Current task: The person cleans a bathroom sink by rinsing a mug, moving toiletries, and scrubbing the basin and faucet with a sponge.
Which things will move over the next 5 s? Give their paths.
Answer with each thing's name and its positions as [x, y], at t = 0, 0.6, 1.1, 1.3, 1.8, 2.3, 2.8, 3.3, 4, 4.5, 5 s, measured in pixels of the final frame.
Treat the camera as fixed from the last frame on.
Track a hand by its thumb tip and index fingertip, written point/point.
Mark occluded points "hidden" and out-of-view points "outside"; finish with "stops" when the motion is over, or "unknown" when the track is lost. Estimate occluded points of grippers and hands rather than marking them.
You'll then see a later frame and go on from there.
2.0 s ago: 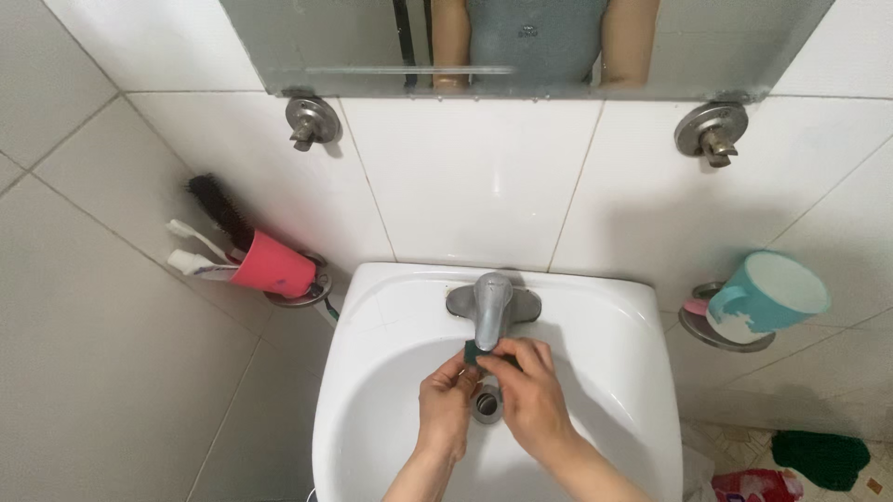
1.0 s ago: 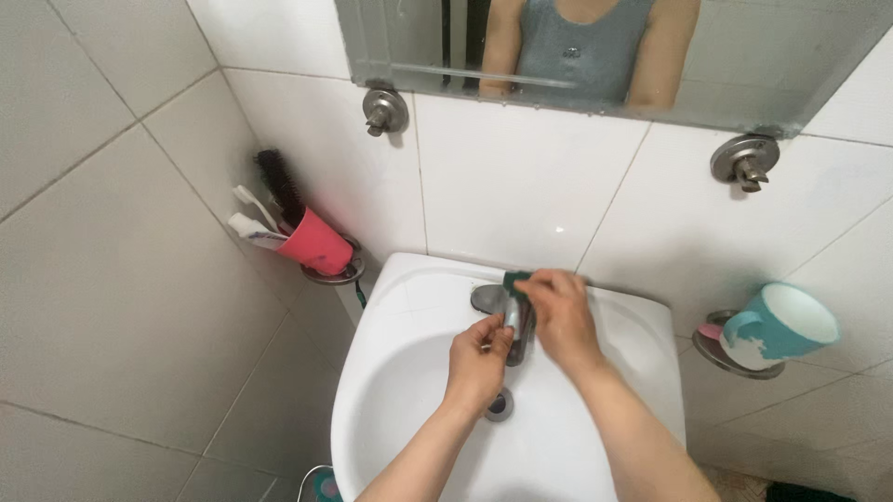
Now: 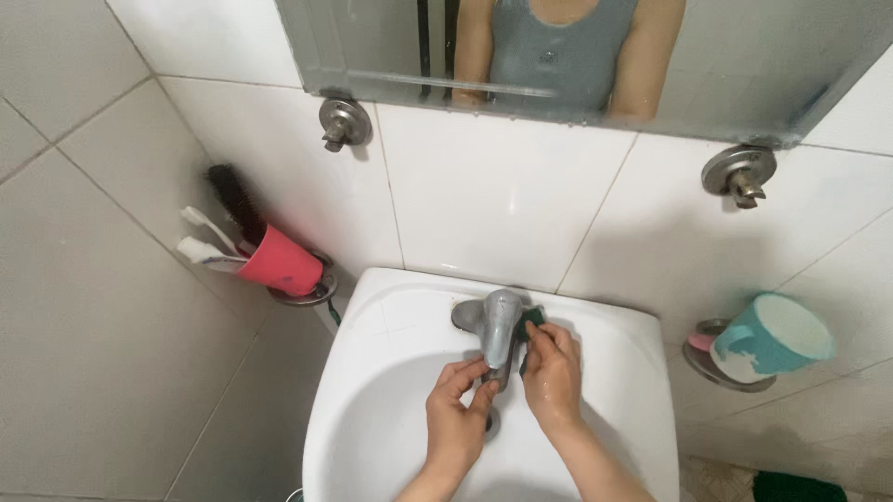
dark green scouring pad: [530, 322] [511, 441] [511, 441] [511, 441] [511, 441] [518, 411] [497, 410] [485, 282] [576, 319] [540, 345] [434, 364]
metal faucet lever handle: [500, 325] [506, 323] [501, 302] stops
left hand: [497, 378]/[494, 356] [479, 407]/[486, 401] [503, 379]/[508, 373] [488, 386]/[503, 375] [500, 437]/[498, 434] [505, 433]/[502, 397] [464, 380]/[475, 371] [490, 349]/[489, 318] [509, 422]/[485, 376] [527, 418]/[530, 402] [447, 373]/[437, 354]
right hand: [546, 331]/[539, 313] [504, 378]/[517, 347] [538, 329]/[539, 316] [493, 365]/[487, 362] [480, 357]/[465, 360] [508, 453]/[505, 417] [512, 395]/[509, 387] [519, 288]/[497, 283] [576, 349]/[559, 329] [558, 373]/[550, 347] [492, 397]/[486, 382]

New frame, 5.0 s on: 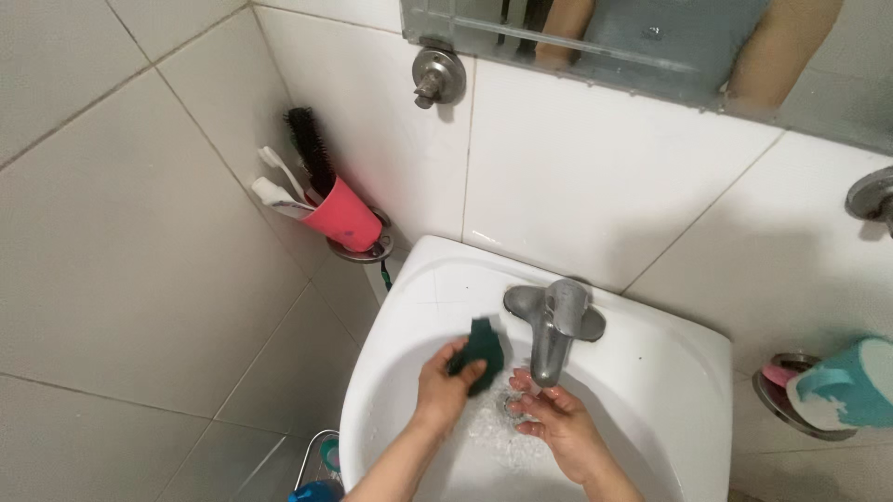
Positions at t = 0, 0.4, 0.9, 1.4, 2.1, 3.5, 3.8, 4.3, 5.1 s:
dark green scouring pad: [479, 354] [565, 273] [471, 293] [533, 401] [592, 380] [523, 411] [595, 368] [631, 496] [550, 452]
left hand: [485, 362]/[477, 341] [547, 290]/[574, 282] [452, 314]/[469, 297] [522, 407]/[536, 371] [577, 402]/[576, 400] [500, 398]/[507, 383] [536, 416]/[545, 406] [573, 402]/[580, 395] [492, 382]/[501, 371]
right hand: [527, 394]/[522, 377] [536, 384]/[531, 362] [519, 378]/[514, 367] [551, 394]/[544, 387] [608, 398]/[601, 365] [536, 392]/[537, 373] [598, 356]/[595, 338] [665, 499]/[624, 480] [522, 460]/[500, 415]

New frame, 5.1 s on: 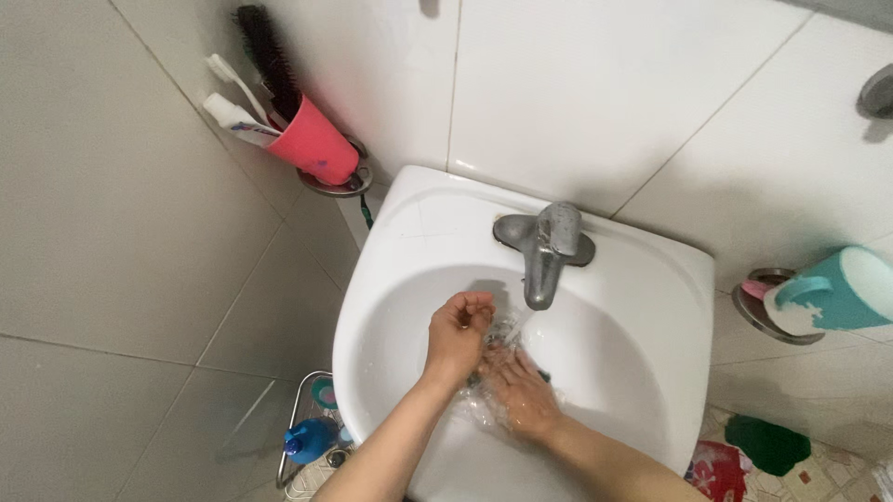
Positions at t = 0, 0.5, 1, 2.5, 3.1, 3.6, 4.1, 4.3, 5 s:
dark green scouring pad: [537, 375] [568, 354] [675, 360] [403, 199] [357, 296] [468, 312] [455, 385] [491, 324] [510, 345]
metal faucet lever handle: [562, 229] [548, 224] [554, 245] stops
left hand: [483, 311]/[491, 300] [585, 264]/[584, 228] [599, 359]/[627, 341] [374, 349]/[368, 324] [342, 354]/[343, 329] [363, 352]/[368, 337] [418, 387]/[417, 362] [433, 392]/[434, 354] [447, 389]/[449, 372]
right hand: [509, 384]/[486, 344] [577, 381]/[566, 367] [699, 365]/[705, 339] [385, 238]/[375, 215] [343, 356]/[336, 314] [431, 329]/[460, 290] [440, 423]/[433, 380] [468, 361]/[478, 317] [517, 366]/[511, 333]

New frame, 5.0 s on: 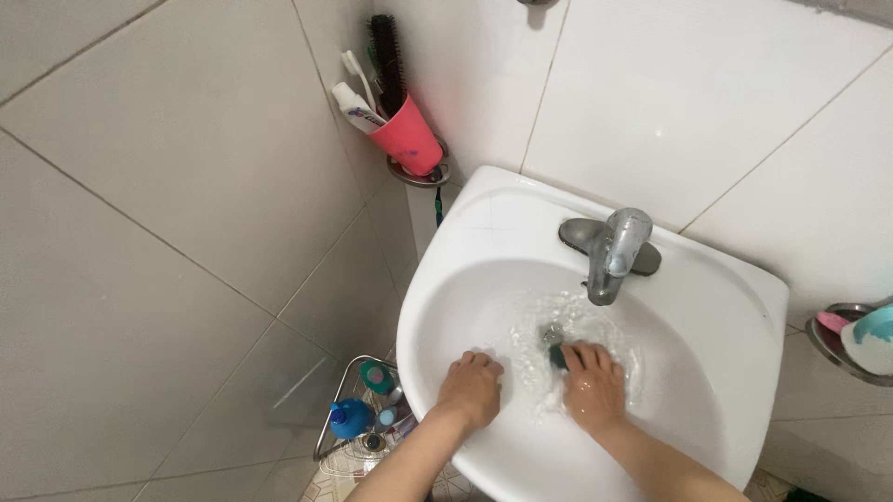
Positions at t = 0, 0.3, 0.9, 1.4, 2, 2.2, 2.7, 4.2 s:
dark green scouring pad: [561, 357] [562, 347] [564, 336] [646, 289] [651, 434] [573, 393] [477, 378] [655, 447]
left hand: [498, 386]/[500, 372] [498, 388]/[501, 372] [497, 387]/[500, 371] [513, 405]/[513, 383] [543, 448]/[543, 420] [530, 436]/[530, 406] [504, 414]/[504, 406] [516, 431]/[526, 422]
right hand: [566, 379]/[563, 346] [569, 360]/[560, 345] [570, 351]/[558, 344] [646, 302]/[643, 285] [656, 450]/[643, 428] [593, 411]/[584, 388] [487, 391]/[476, 376] [642, 476]/[637, 449]

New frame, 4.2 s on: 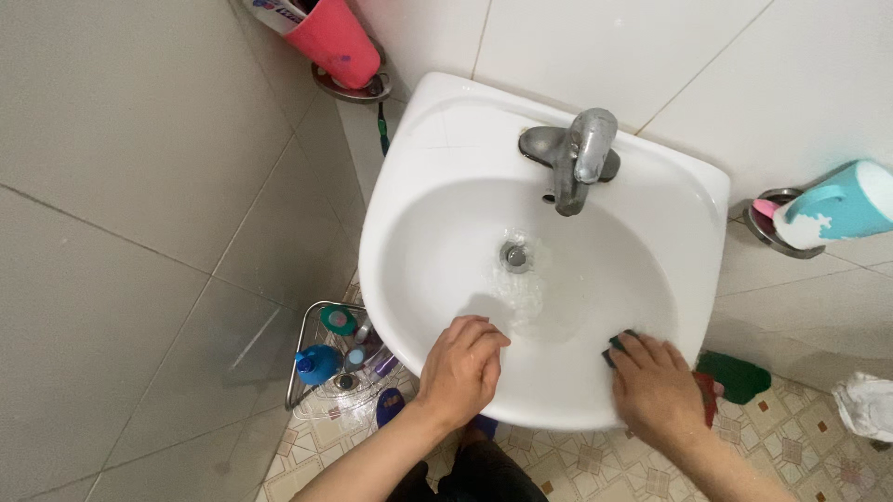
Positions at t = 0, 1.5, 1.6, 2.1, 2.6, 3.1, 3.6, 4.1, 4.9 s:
dark green scouring pad: [618, 347] [539, 291] [529, 285] [512, 286] [481, 300] [438, 254] [426, 240] [378, 277] [422, 148]
left hand: [494, 350]/[503, 341] [530, 374]/[533, 358] [520, 374]/[521, 359] [500, 363]/[501, 348] [484, 352]/[486, 339] [460, 332]/[462, 318] [441, 327]/[422, 302] [388, 327]/[368, 308] [346, 319]/[367, 303]
right hand: [607, 374]/[601, 352] [550, 307]/[529, 281] [541, 294]/[524, 271] [531, 285]/[517, 277] [501, 333]/[477, 308] [424, 273]/[421, 238] [409, 265]/[415, 228] [383, 311]/[366, 274] [381, 174]/[382, 168]

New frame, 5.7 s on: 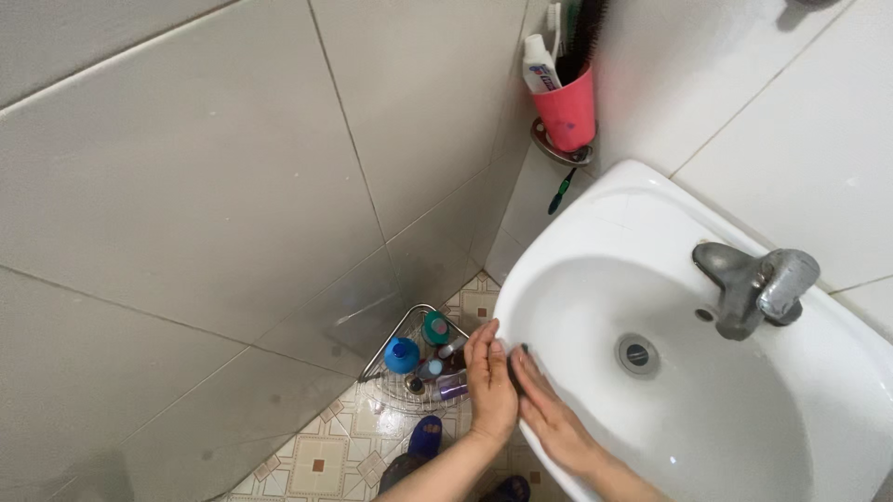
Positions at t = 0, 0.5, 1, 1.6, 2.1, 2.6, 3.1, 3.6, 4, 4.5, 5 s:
dark green scouring pad: [519, 360] [514, 302] [527, 309] [512, 343] [548, 356] [589, 436] [625, 408] outside outside outside [648, 423]
left hand: [494, 346]/[503, 328] [524, 351]/[503, 312] [572, 350]/[556, 310] [557, 458]/[541, 370] [579, 459]/[555, 381] outside/[576, 478] [652, 481]/[604, 401] outside outside outside [681, 494]/[632, 423]
right hand: [517, 397]/[517, 351] [503, 349]/[496, 310] [542, 337]/[548, 314] [543, 400]/[542, 368] [546, 397]/[548, 363] [568, 483]/[569, 437] [610, 451]/[609, 411] outside outside outside [637, 474]/[620, 425]

